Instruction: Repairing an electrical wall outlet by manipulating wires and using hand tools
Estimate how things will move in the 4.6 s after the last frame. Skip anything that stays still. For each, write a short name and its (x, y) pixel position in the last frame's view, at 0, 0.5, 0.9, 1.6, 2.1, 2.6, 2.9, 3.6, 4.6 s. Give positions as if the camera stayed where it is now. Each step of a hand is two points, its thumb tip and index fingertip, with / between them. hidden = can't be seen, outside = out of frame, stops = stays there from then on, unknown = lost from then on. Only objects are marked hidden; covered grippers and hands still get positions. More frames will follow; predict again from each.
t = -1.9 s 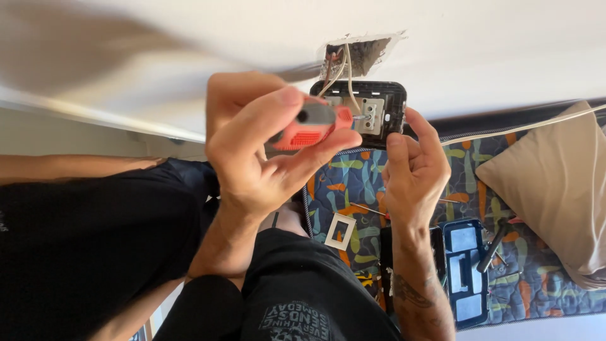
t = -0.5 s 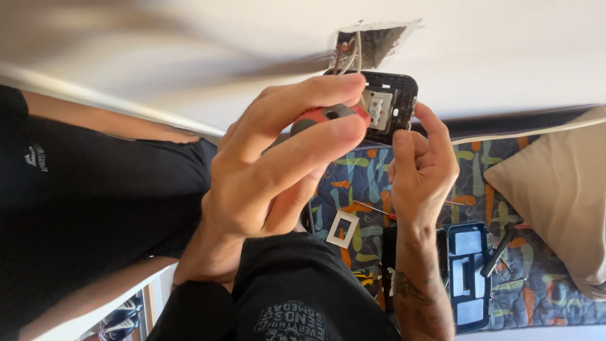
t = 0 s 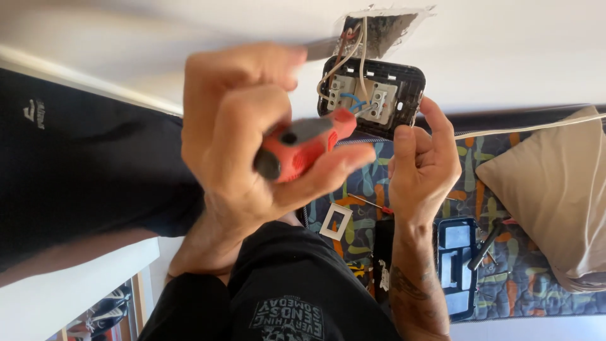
red and gray screwdriver: (311, 142) (320, 120) (318, 120) (325, 140) (308, 131) (308, 127) (280, 182) hidden (391, 182)
black outlet frame with white terminals: (370, 99) (367, 103) (365, 101) (367, 101) (361, 102) (359, 101) (360, 96) (360, 98) (367, 80)
long white cable: (526, 127) (526, 127) (526, 127) (526, 127) (526, 127) (526, 127) (526, 127) (526, 127) (589, 152)
left hand: (366, 147)/(297, 94) (321, 126)/(313, 77) (338, 141)/(283, 42) (359, 136)/(309, 58) (343, 131)/(332, 64) (330, 124)/(287, 62) (271, 152)/(253, 149) (388, 203)/(389, 184) (407, 157)/(409, 150)
right hand: (404, 130)/(422, 103) (395, 130)/(412, 103) (395, 127)/(411, 100) (397, 121)/(410, 95) (390, 123)/(404, 96) (392, 120)/(404, 94) (395, 113)/(405, 88) (400, 116)/(408, 92) (521, 155)/(430, 98)

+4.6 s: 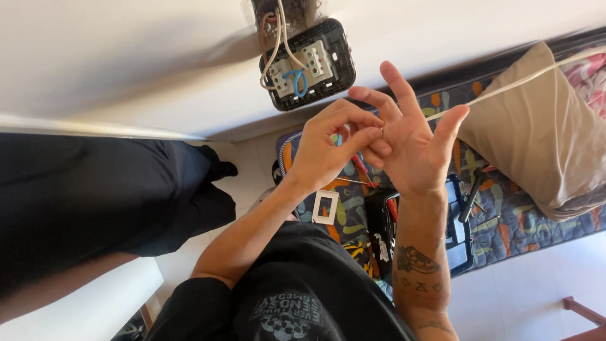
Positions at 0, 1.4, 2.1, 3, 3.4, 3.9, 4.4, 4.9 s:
black outlet frame with white terminals: (308, 65) (308, 65) (319, 64) (336, 104) (339, 98) (336, 88) (330, 87) (320, 83)
long white cable: (502, 89) (507, 73) outside outside outside outside outside outside
left hand: (374, 133)/(375, 126) (354, 134)/(355, 137) (285, 103)/(280, 68) (280, 113)/(315, 80) (291, 113)/(313, 78) (285, 107)/(305, 65) (288, 105)/(297, 65) (293, 101)/(293, 69)
right hand: (479, 109)/(386, 71) (384, 128)/(391, 117) (361, 59)/(362, 62) (362, 116)/(373, 105) (365, 110)/(378, 101) (361, 89)/(370, 85) (357, 79)/(365, 75) (349, 77)/(358, 74)

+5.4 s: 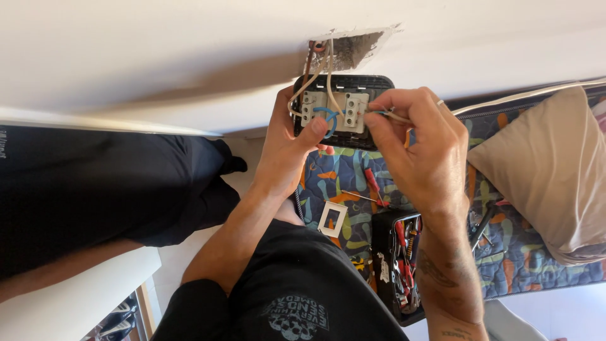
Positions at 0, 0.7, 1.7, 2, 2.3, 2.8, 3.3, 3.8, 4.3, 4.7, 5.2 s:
black outlet frame with white terminals: (343, 111) (344, 108) (343, 107) (346, 108) (346, 106) (341, 99) (336, 93) (336, 93) (336, 93) (338, 94) (329, 106)
long white cable: (521, 96) (520, 90) (519, 99) (518, 101) (516, 98) (526, 104) (506, 122) (504, 131) (515, 116) (524, 85) (513, 105)
short blue wire: (327, 121) (327, 121) (327, 121) (327, 121) (327, 121) (327, 121) (327, 121) (327, 121) (327, 121) (327, 121) (314, 112)
left hand: (320, 123)/(310, 89) (339, 124)/(309, 87) (341, 124)/(309, 88) (345, 125)/(312, 89) (345, 124)/(312, 85) (339, 124)/(303, 81) (358, 162)/(343, 132) (366, 164)/(362, 162) (355, 132)/(327, 116) (356, 113)/(334, 100) (323, 111)/(316, 109)
right hand: (372, 113)/(384, 105) (380, 110)/(385, 111) (388, 117)/(387, 109) (385, 114)/(384, 108) (386, 111)/(384, 106) (409, 111)/(408, 111) (382, 146)/(381, 143) (380, 166)/(381, 161) (401, 132)/(398, 131) (397, 86)/(395, 85) (377, 111)/(377, 105)

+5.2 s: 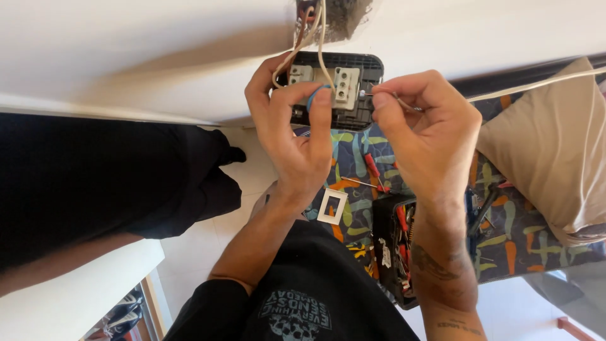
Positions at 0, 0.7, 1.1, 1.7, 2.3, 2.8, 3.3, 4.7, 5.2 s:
black outlet frame with white terminals: (331, 90) (331, 91) (327, 94) (346, 84) (372, 100) stops
long white cable: (530, 86) (528, 94) (528, 98) (541, 101) (543, 120) (529, 120) (535, 145) hidden hidden
short blue wire: (316, 95) (314, 99) (309, 109) (342, 106) (355, 114) (359, 113) (372, 124) hidden hidden
orange and black pliers: hidden hidden hidden hidden hidden hidden hidden (372, 262) (414, 240)
left hand: (325, 95)/(318, 94) (322, 102)/(312, 94) (319, 112)/(307, 103) (352, 115)/(348, 112) (363, 123)/(362, 119) (367, 130)/(370, 125) (370, 133)/(367, 125) unknown
right hand: (383, 95)/(382, 89) (389, 101)/(391, 92) (396, 95)/(398, 93) (403, 113)/(420, 101) (398, 130)/(416, 132) (395, 123)/(403, 130) (402, 142)/(427, 136) (360, 267)/(364, 273) (411, 247)/(416, 245)

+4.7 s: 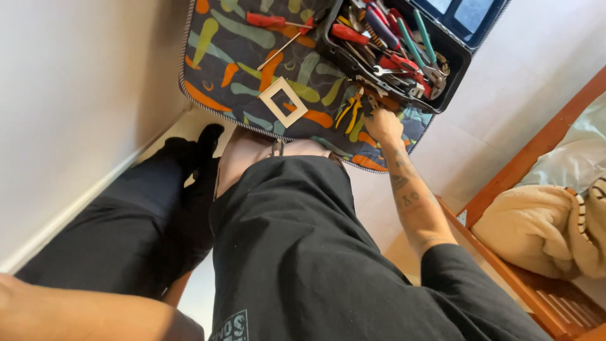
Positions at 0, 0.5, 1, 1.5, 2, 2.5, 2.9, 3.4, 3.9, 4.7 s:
orange and black pliers: (375, 100) (378, 41) (380, 28) (387, 0) (231, 171) (117, 157) (90, 156) (88, 165) (105, 160) outside
right hand: (366, 118)/(378, 117) (382, 52)/(386, 44) (377, 40)/(384, 35) (397, 42)/(395, 30) (254, 191)/(244, 172) (132, 174)/(125, 167) (110, 182)/(83, 148) (114, 187)/(111, 179) (124, 180)/(120, 171) (23, 162)/outside

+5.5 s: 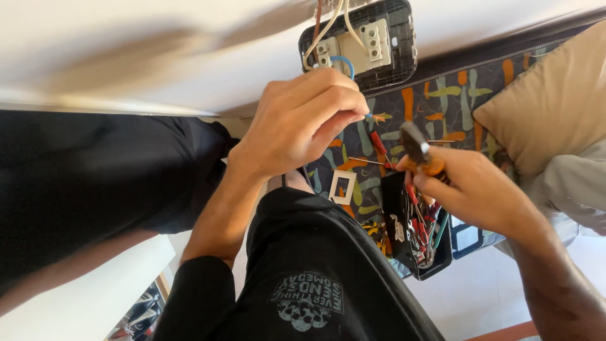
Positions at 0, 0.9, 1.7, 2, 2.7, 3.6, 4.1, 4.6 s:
short blue wire: (350, 70) (359, 73) (362, 66) (363, 65) (360, 60) (356, 55) (363, 64) (361, 60)
orange and black pliers: (426, 163) (398, 153) (389, 151) (391, 147) (415, 111) (472, 163) (411, 156) (407, 150)
left hand: (362, 112)/(357, 108) (374, 112)/(372, 107) (386, 103)/(381, 94) (382, 104)/(383, 96) (385, 103)/(380, 96) (382, 97)/(379, 87) (393, 106)/(390, 96) (397, 102)/(390, 93)
right hand: (419, 175)/(409, 163) (376, 147)/(390, 150) (369, 140)/(387, 131) (369, 139)/(386, 131) (403, 91)/(427, 97) (435, 116)/(455, 113) (404, 100)/(413, 101) (392, 145)/(399, 146)

